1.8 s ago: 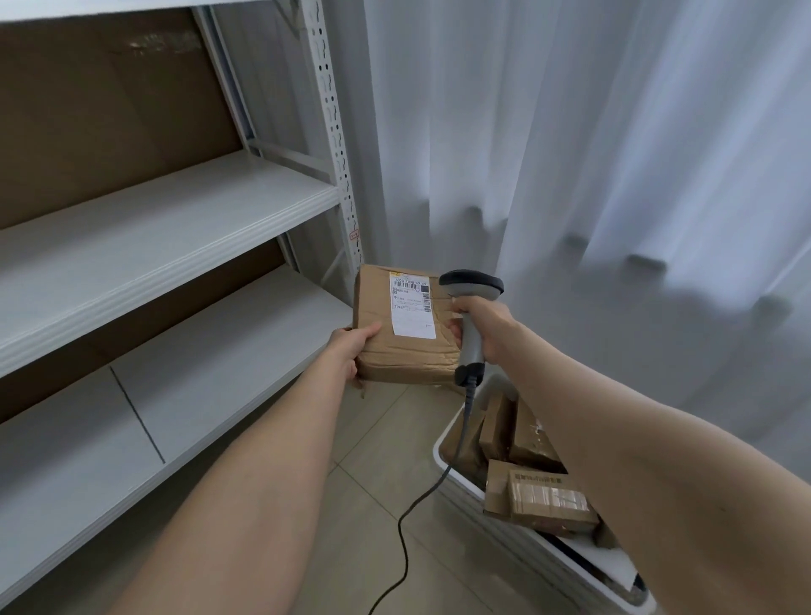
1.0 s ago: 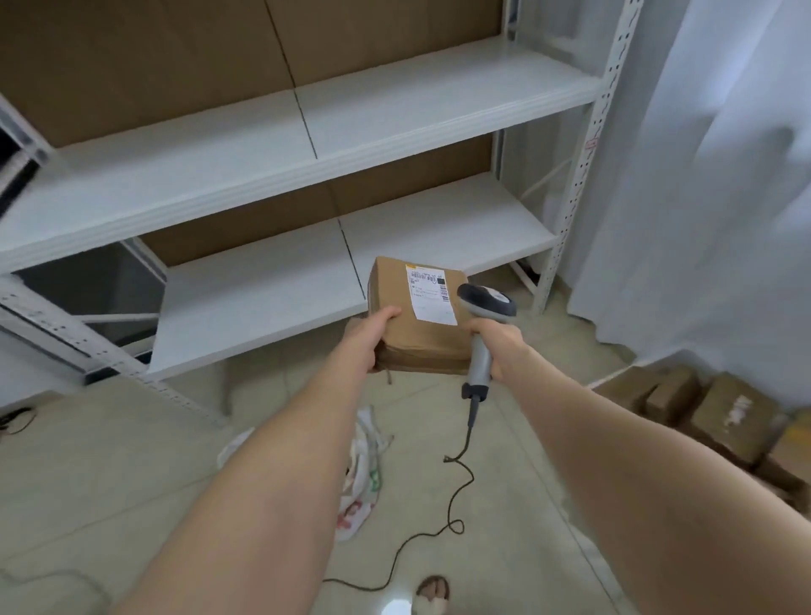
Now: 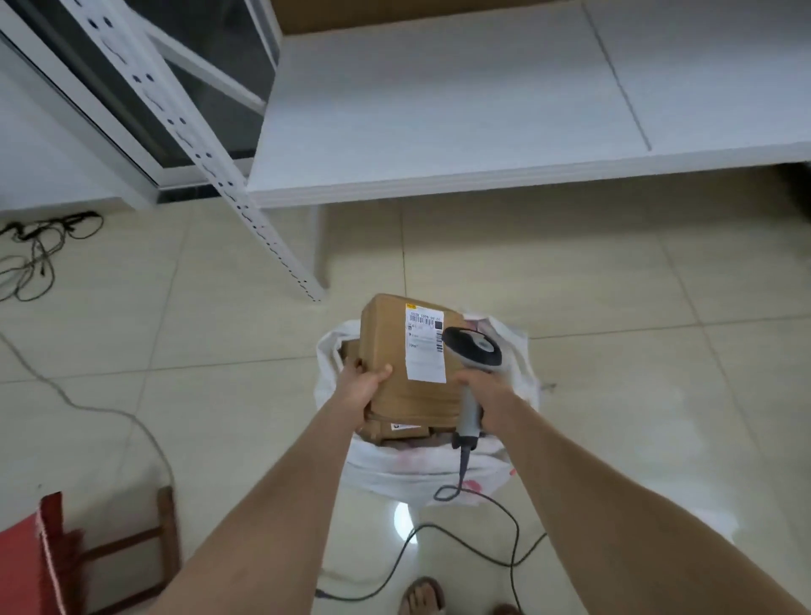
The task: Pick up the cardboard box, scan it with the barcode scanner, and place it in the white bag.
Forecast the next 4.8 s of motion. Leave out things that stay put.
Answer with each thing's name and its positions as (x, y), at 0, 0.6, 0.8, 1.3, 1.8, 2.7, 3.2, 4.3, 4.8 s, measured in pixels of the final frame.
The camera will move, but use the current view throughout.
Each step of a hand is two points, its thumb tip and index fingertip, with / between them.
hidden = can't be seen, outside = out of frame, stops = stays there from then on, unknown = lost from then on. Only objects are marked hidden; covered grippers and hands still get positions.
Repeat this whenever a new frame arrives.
gray barcode scanner: (470, 378) (430, 401) (447, 388) (762, 334) hidden hidden hidden hidden hidden
wide flat cardboard box: (411, 360) (385, 397) (394, 395) (491, 437) hidden hidden hidden hidden hidden
left hand: (392, 364)/(369, 357) (358, 410)/(354, 406) (374, 396)/(371, 396) (579, 277)/(574, 273) unknown
right hand: (446, 382)/(456, 379) (414, 409)/(420, 406) (429, 397)/(436, 391) (701, 336)/(737, 331) unknown

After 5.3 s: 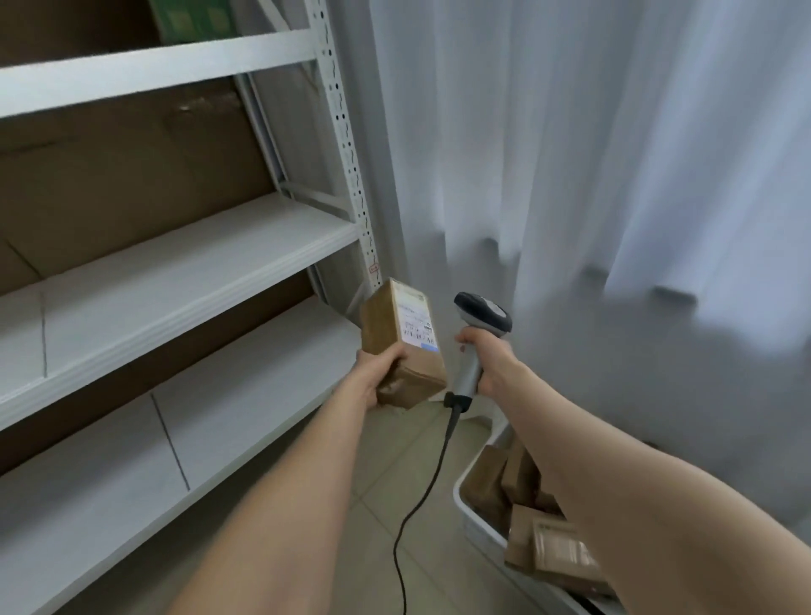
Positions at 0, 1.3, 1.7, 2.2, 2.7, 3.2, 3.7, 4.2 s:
gray barcode scanner: (475, 344) (403, 349) (401, 346) (395, 358) (317, 423) (178, 537) outside outside
narrow cardboard box: (403, 342) (356, 358) (353, 361) (344, 368) (277, 434) (123, 561) outside outside
left hand: (416, 348)/(387, 350) (364, 385)/(340, 363) (358, 389)/(339, 368) (345, 390)/(327, 384) (269, 426)/(261, 442) (108, 550)/(95, 582) outside outside
right hand: (454, 343)/(461, 339) (382, 351)/(381, 353) (381, 349)/(380, 350) (369, 358)/(374, 358) (280, 434)/(295, 422) (113, 560)/(163, 534) outside outside

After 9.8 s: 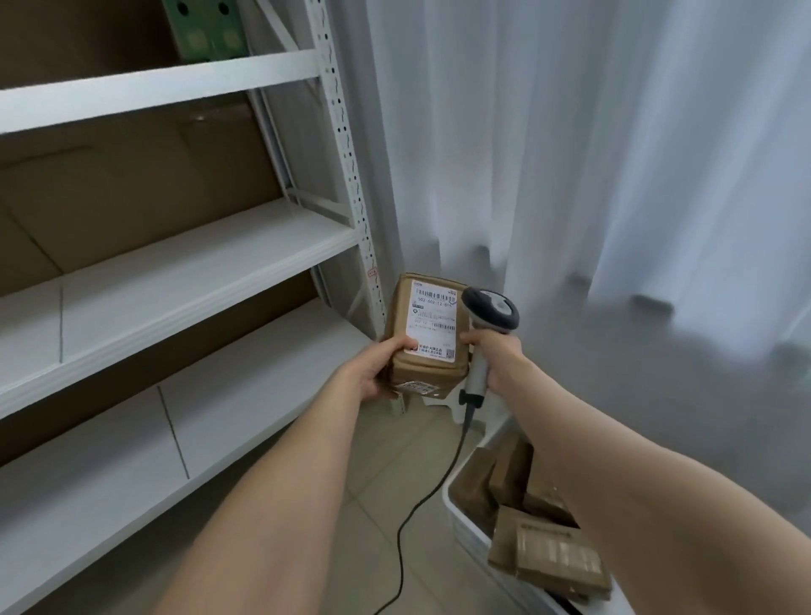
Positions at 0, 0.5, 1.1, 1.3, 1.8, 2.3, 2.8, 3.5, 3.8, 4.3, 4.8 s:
gray barcode scanner: (483, 340) (423, 342) (414, 354) (421, 355) (420, 353) (417, 365) (288, 456) outside outside outside outside
cardboard box with red-printed tape: (428, 335) (362, 344) (365, 367) (366, 371) (366, 374) (359, 383) (235, 471) outside outside outside outside
left hand: (420, 347)/(414, 347) (365, 361)/(344, 351) (362, 384)/(343, 376) (364, 387)/(346, 381) (364, 390)/(348, 384) (357, 394)/(341, 397) (240, 471)/(210, 471) outside outside outside outside
right hand: (460, 342)/(468, 334) (401, 339)/(404, 338) (394, 355)/(393, 353) (397, 355)/(397, 354) (397, 355)/(397, 356) (391, 364)/(396, 360) (250, 470)/(266, 462) outside outside outside outside

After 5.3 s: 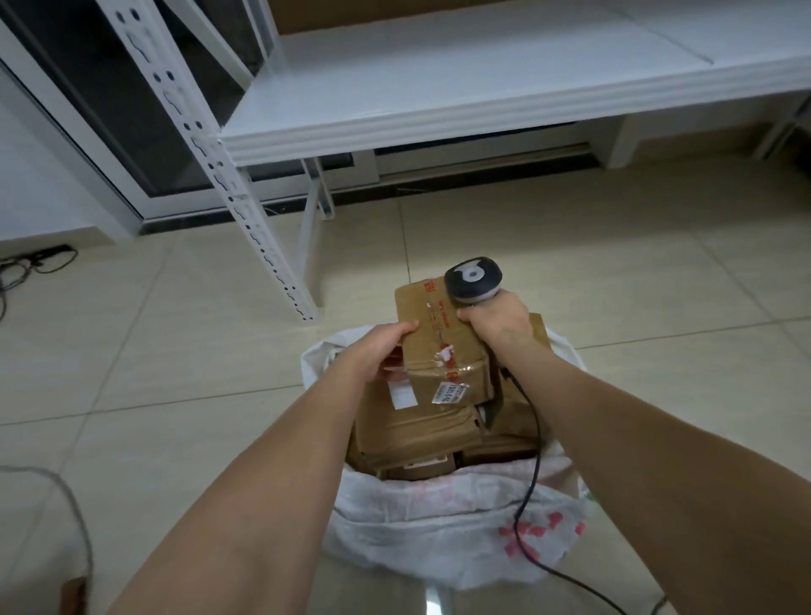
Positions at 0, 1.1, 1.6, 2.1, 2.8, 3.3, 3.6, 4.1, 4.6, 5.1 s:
gray barcode scanner: (478, 298) (453, 306) (479, 301) (582, 396) (589, 407) (613, 326) (615, 313) (617, 291) (572, 341) (647, 269)
cardboard box with red-printed tape: (442, 342) (437, 353) (427, 348) (473, 353) (469, 365) (464, 360) (437, 354) (442, 352) (506, 375) (506, 375)
white woven bag: (446, 469) (419, 441) (439, 448) (438, 443) (432, 438) (457, 433) (452, 428) (448, 419) (451, 433) (469, 398)
left hand: (420, 323)/(422, 342) (323, 326)/(322, 323) (437, 320)/(393, 294) (495, 336)/(444, 298) (495, 350)/(458, 301) (476, 351)/(443, 306) (475, 361)/(438, 327) (492, 370)/(462, 335) (347, 380)/(291, 347) (325, 244)/(324, 251)
right hand: (458, 307)/(471, 306) (454, 325)/(460, 310) (457, 309)/(469, 319) (562, 388)/(574, 395) (567, 388)/(577, 405) (596, 317)/(591, 326) (596, 302)/(601, 314) (592, 282)/(591, 295) (553, 347)/(557, 352) (628, 277)/(630, 280)

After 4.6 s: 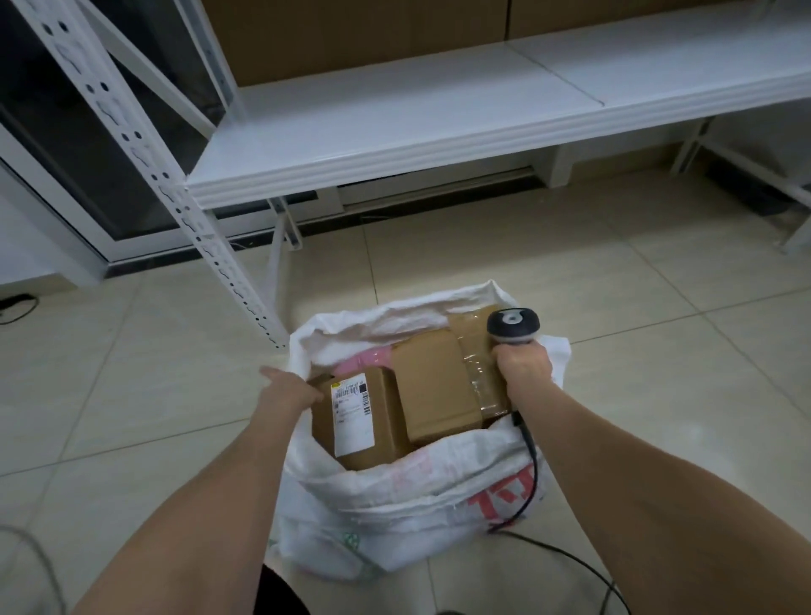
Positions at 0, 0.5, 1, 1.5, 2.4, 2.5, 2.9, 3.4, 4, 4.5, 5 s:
gray barcode scanner: (514, 342) (563, 276) (551, 291) (540, 306) (479, 364) (481, 367) (481, 389) (501, 341) outside hidden hidden
white woven bag: (418, 437) (426, 401) (427, 400) (428, 398) (434, 392) (434, 392) (434, 392) (434, 392) (434, 392) (434, 392) hidden
left hand: (318, 398)/(263, 372) (287, 274)/(287, 281) unknown
right hand: (499, 350)/(504, 354) (548, 284)/(553, 286) unknown

